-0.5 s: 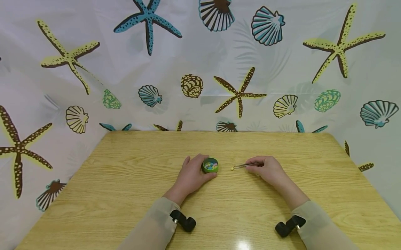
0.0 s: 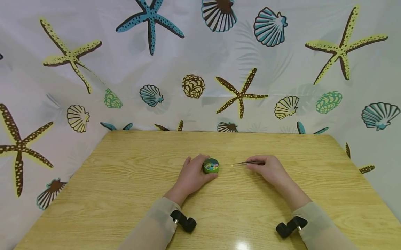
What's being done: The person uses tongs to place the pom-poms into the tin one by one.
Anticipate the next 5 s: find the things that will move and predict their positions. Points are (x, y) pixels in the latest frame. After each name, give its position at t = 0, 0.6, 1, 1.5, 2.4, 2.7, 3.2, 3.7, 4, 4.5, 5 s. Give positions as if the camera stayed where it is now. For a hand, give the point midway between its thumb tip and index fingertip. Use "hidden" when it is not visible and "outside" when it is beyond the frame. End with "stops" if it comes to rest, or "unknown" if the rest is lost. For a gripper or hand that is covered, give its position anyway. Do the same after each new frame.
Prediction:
metal tweezers: (249, 163) (235, 159) (228, 160) (228, 162) (231, 160) (238, 157) (259, 155) (270, 156) (274, 156) (274, 156) hidden
small yellow pom-pom: (232, 165) (218, 161) (212, 163) hidden hidden hidden hidden hidden hidden hidden hidden
right hand: (231, 160) (219, 156) (213, 157) (213, 159) (215, 157) (222, 154) (240, 152) (250, 153) (254, 152) (255, 152) unknown

